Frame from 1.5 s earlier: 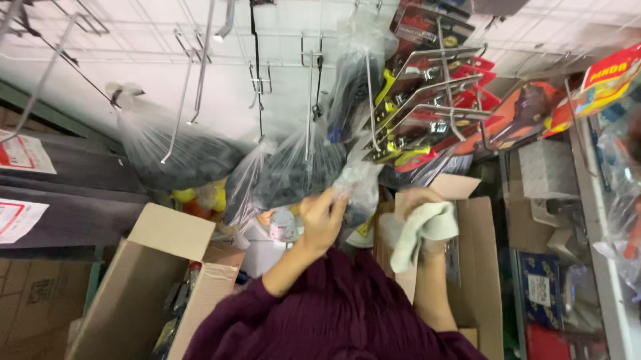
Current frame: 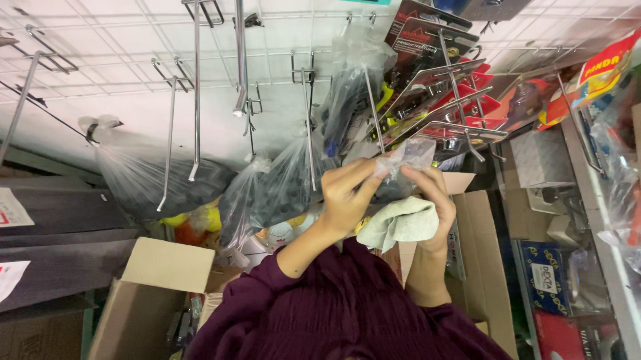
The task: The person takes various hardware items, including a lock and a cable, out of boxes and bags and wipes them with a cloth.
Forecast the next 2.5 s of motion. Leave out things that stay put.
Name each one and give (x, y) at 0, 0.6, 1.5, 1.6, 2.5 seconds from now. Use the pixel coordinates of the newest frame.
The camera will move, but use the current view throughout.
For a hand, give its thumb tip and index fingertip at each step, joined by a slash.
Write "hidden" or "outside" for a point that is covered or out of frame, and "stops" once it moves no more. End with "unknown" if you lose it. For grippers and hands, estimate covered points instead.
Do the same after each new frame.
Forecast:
pale green cloth: (399, 222) (421, 234) (367, 181) (366, 170) (338, 164)
small clear plastic bag of dark hardware: (403, 168) (409, 170) (379, 98) (379, 82) (365, 99)
left hand: (384, 170)/(383, 158) (393, 171)/(383, 155) (376, 98)/(366, 90) (376, 83)/(366, 73) (363, 125)/(344, 101)
right hand: (407, 195)/(408, 169) (416, 196)/(414, 174) (367, 161)/(397, 99) (368, 148)/(397, 87) (332, 149)/(380, 106)

